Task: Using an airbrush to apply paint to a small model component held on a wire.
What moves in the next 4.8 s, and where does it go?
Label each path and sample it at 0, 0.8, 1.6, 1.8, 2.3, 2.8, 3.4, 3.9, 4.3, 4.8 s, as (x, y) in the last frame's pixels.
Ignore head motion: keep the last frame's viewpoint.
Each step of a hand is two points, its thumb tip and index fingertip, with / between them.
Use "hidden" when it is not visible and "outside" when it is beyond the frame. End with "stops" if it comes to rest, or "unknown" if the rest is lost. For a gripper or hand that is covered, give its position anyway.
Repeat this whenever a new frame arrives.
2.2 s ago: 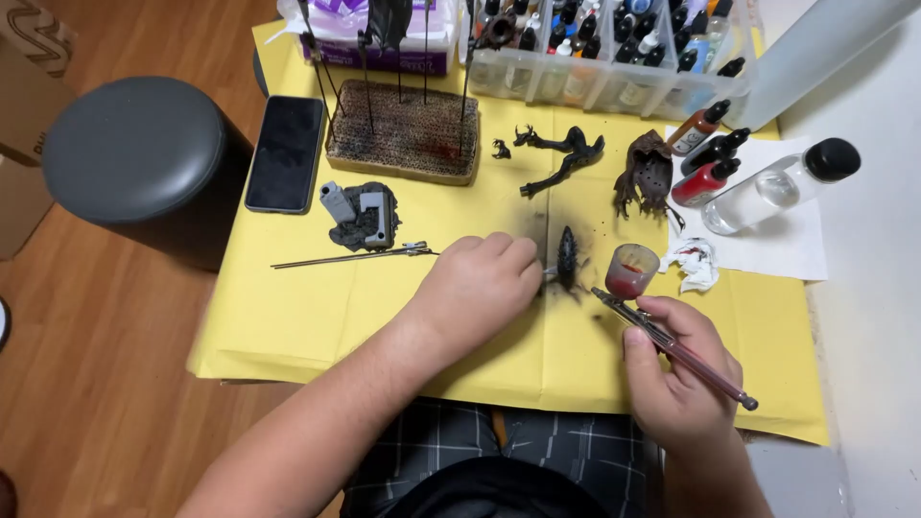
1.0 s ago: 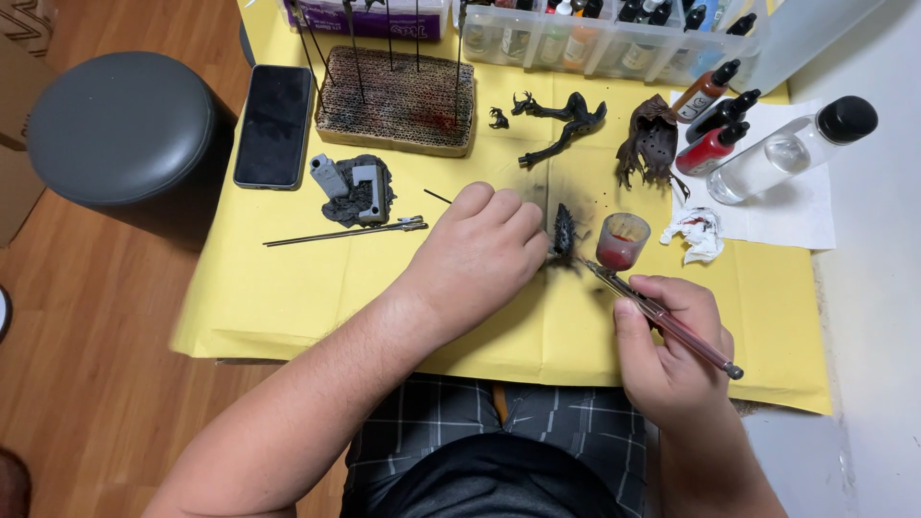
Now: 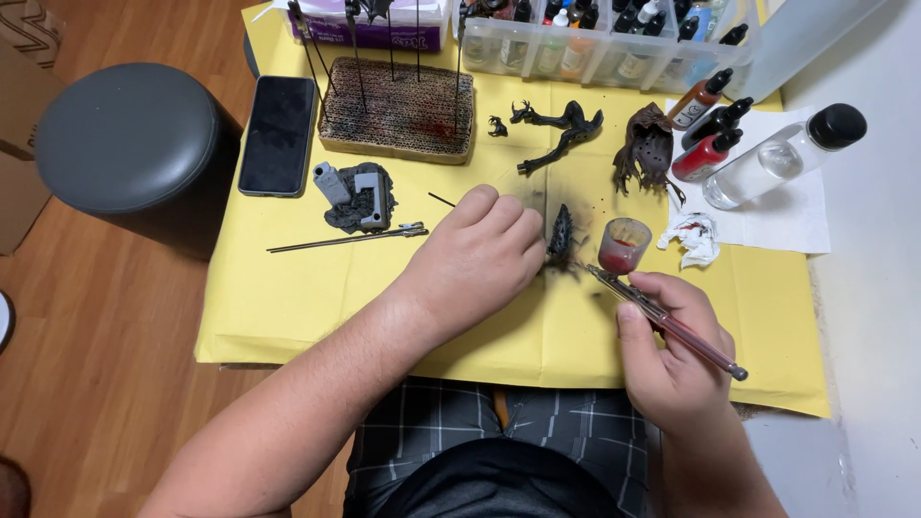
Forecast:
airbrush with red handle and paint cup: (651, 309) (657, 300) (637, 308) (645, 303) (639, 312) (673, 322) (633, 313) (627, 315) (653, 309) (639, 318)
left hand: (520, 236)/(514, 259) (531, 239)/(530, 255) (543, 255)/(527, 263) (543, 256)/(528, 264) (538, 256)/(524, 268) (499, 228)/(496, 252) (505, 244)/(502, 254) (504, 241)/(501, 254) (503, 245)/(507, 250) (504, 245)/(509, 252)
right hand: (630, 306)/(641, 279) (636, 288)/(652, 277) (617, 307)/(637, 286) (624, 300)/(644, 283) (618, 311)/(637, 293) (650, 315)/(662, 287) (613, 312)/(623, 288) (609, 304)/(621, 289) (632, 298)/(640, 279) (616, 309)/(629, 295)

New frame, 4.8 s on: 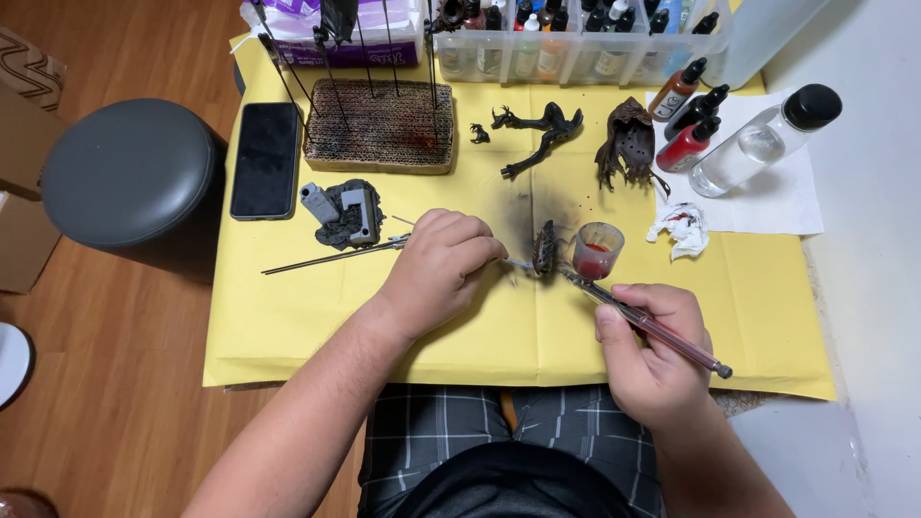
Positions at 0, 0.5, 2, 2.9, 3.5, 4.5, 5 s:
small spiky model part on a wire clip: (544, 250) (543, 250) (534, 249) (543, 262) (543, 264) (543, 270) (538, 263)

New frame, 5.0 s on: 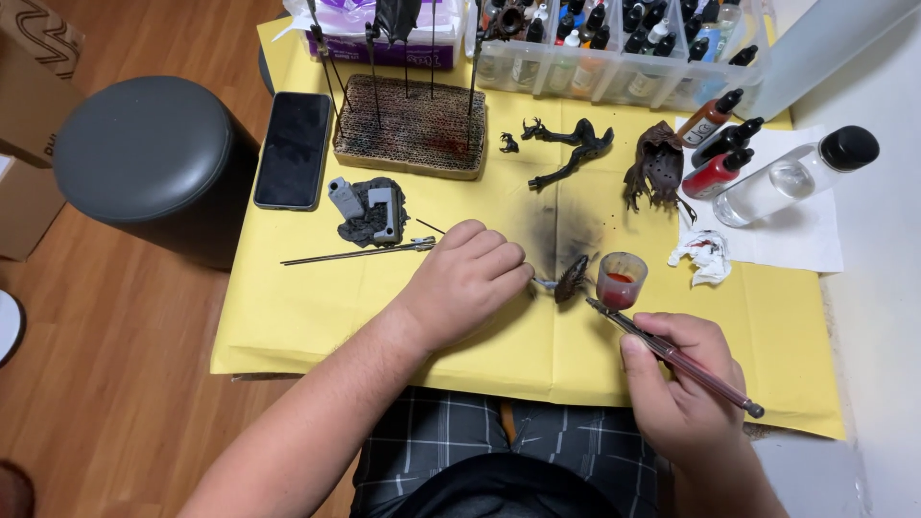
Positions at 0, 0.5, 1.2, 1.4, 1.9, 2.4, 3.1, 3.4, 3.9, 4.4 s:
airbrush with red handle and paint cup: (655, 345) (668, 340) (672, 334) (683, 332) (696, 340) (668, 332) (665, 335) (697, 348) (661, 336) (652, 319)
left hand: (524, 259)/(520, 272) (524, 257)/(519, 272) (530, 264)/(522, 276) (532, 265)/(525, 277) (529, 257)/(525, 265) (527, 253)/(521, 261) (527, 252)/(521, 260) (503, 254)/(521, 252) (492, 260)/(517, 249) (506, 263)/(518, 258)
right hand: (635, 341)/(646, 319) (643, 335)/(661, 319) (651, 332)/(669, 314) (655, 325)/(677, 308) (667, 331)/(687, 304) (646, 327)/(662, 307) (643, 329)/(658, 311) (670, 338)/(683, 310) (640, 332)/(649, 305) (630, 313)/(643, 291)

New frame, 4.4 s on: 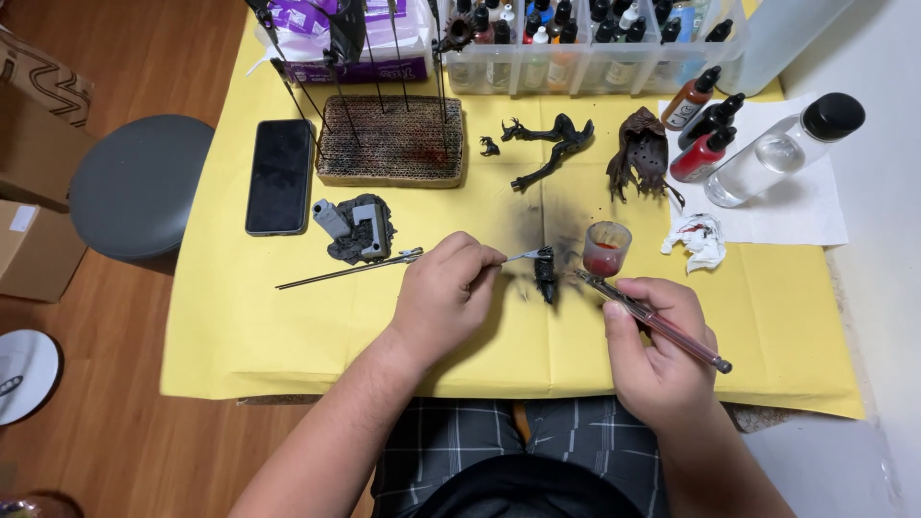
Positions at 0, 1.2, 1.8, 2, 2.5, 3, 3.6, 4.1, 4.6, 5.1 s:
airbrush with red handle and paint cup: (639, 312) (625, 319) (638, 313) (628, 318) (652, 322) (640, 309) (587, 285) (580, 295) (583, 289) (604, 285)
small spiky model part on a wire clip: (544, 272) (545, 276) (544, 276) (544, 276) (548, 270) (529, 242) (522, 248) (518, 248) (522, 250) (528, 250)
left hand: (489, 268)/(500, 262) (491, 270)/(501, 266) (492, 266)/(498, 267) (491, 271)/(500, 267) (497, 282)/(504, 281) (520, 287)/(511, 282) (528, 287)/(521, 290) (525, 287)/(520, 290) (526, 289)/(521, 290) (531, 294)/(523, 295)
right hand: (615, 308)/(628, 285) (600, 315)/(616, 296) (605, 315)/(622, 296) (606, 316)/(623, 295) (624, 316)/(641, 284) (611, 299)/(629, 272) (573, 277)/(574, 258) (564, 284)/(571, 271) (571, 279)/(580, 266) (590, 274)/(592, 252)

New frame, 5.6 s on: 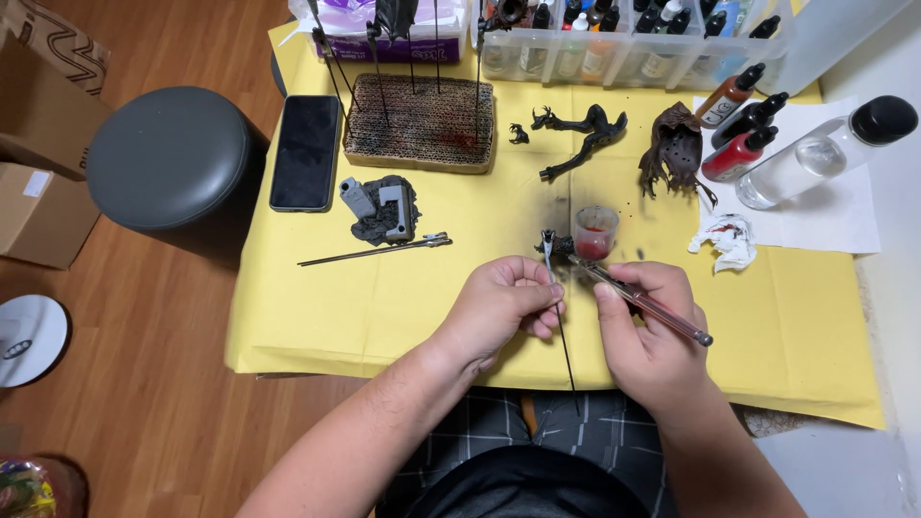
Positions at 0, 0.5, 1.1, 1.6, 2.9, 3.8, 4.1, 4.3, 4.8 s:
airbrush with red handle and paint cup: (629, 292) (632, 294) (641, 294) (621, 293) (647, 296) (637, 294) (665, 285) (708, 325) (671, 358)
small spiky model part on a wire clip: (558, 246) (561, 249) (556, 242) (551, 236) (543, 227) (549, 232) (552, 235) (564, 254) (572, 288)
left hand: (562, 291)/(554, 290) (562, 290)/(555, 289) (554, 284)/(548, 284) (548, 277)/(544, 280) (537, 270)/(537, 271) (541, 272)/(542, 274) (543, 278)/(544, 279) (563, 311)/(556, 307) (585, 347)/(582, 343)
right hand: (614, 281)/(623, 268) (616, 281)/(625, 268) (625, 279)/(635, 256) (602, 282)/(614, 267) (634, 283)/(642, 266) (631, 269)/(647, 260) (642, 267)/(661, 255) (674, 315)/(696, 288) (645, 351)/(648, 325)

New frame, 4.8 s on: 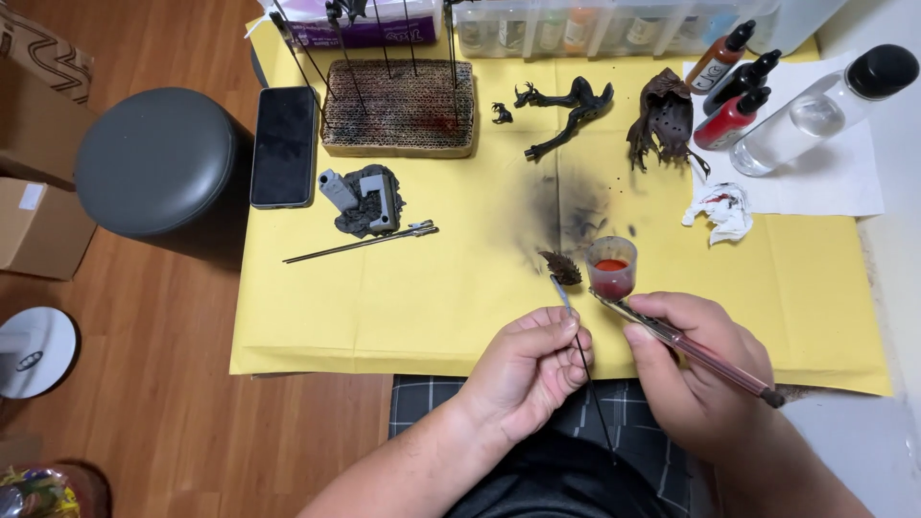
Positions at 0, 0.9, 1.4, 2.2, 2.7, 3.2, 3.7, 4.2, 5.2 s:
small spiky model part on a wire clip: (561, 268) (556, 267) (554, 268) (559, 268) (561, 271) (565, 274) (567, 283) (570, 275) (527, 267)
left hand: (577, 327)/(575, 323) (574, 323)/(570, 322) (574, 323)/(569, 322) (573, 323)/(568, 322) (572, 321)/(568, 319) (574, 318)/(571, 321) (584, 321)/(575, 327) (577, 322)/(572, 325) (556, 322)/(557, 324)
right hand: (638, 328)/(640, 301) (649, 321)/(656, 292) (626, 325)/(642, 306) (621, 322)/(632, 298) (623, 321)/(631, 302) (634, 332)/(643, 304) (628, 332)/(638, 307) (652, 330)/(664, 302) (628, 320)/(640, 293)

